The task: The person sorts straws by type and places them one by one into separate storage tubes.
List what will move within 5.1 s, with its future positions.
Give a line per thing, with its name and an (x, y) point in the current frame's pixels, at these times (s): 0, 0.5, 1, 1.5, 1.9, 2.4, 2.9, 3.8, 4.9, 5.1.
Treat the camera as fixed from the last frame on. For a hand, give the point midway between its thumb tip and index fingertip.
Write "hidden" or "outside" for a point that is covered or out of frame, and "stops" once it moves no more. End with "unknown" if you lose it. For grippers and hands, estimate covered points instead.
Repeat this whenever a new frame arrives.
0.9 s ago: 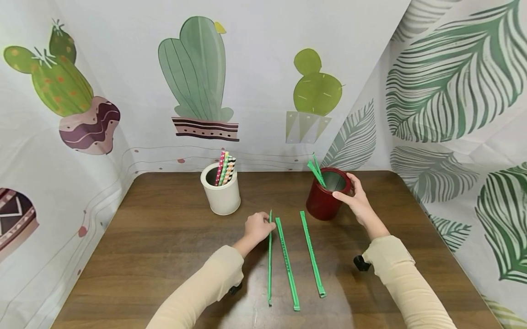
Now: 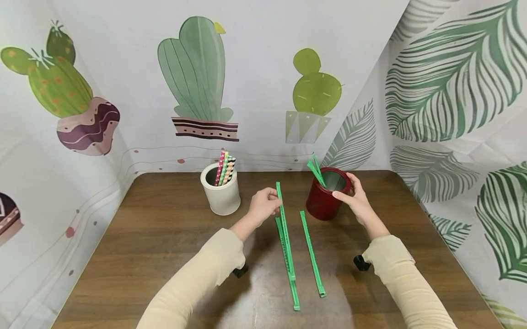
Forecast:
green wrapped straw: (285, 229) (295, 205) (297, 177) (290, 157) (297, 157) (306, 163) (312, 170) (319, 176) hidden hidden
left hand: (281, 200) (286, 179) (281, 154) (273, 139) (280, 140) (293, 147) (305, 158) (319, 173) (299, 193) (296, 197)

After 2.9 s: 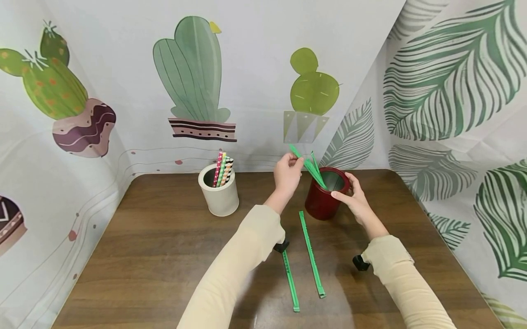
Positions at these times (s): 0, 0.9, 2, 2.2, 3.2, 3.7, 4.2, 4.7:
left hand: (303, 158) (318, 173) (298, 193) (295, 197) (286, 223) (283, 228) stops

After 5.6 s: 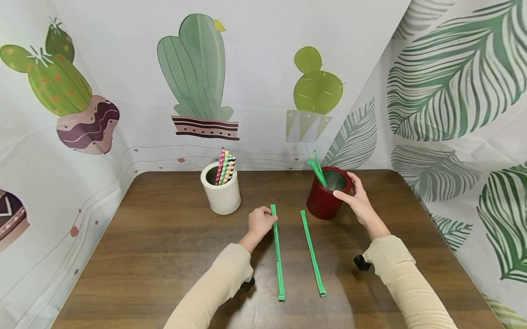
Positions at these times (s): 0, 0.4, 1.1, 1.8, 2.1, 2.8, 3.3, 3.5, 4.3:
green wrapped straw: (278, 251) (280, 245) (283, 227) (287, 181) (288, 168) (300, 156) (311, 163) (314, 167) (320, 175)
left hand: (275, 217) (274, 211) (272, 196) (265, 156) (265, 145) (279, 135) (299, 145) (305, 152) (322, 174)

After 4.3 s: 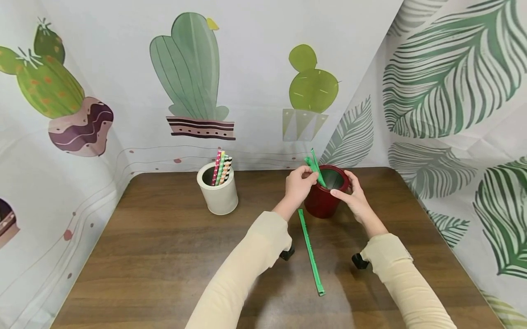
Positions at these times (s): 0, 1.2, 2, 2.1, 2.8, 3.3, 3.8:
green wrapped straw: (310, 251) (310, 251) (310, 251) (310, 251) (310, 252) (303, 251) (299, 250)
left hand: (318, 173) (302, 203) (306, 224) (307, 225) (308, 231) (302, 230) (302, 225)

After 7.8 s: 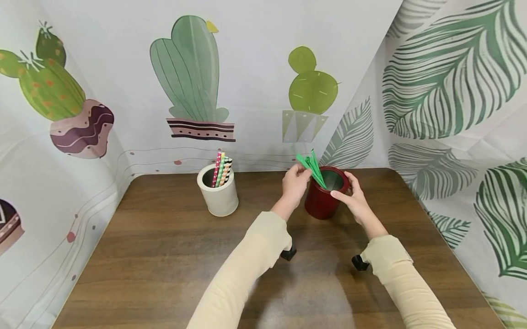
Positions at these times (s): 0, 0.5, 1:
left hand: (312, 169) (316, 176) (307, 184)

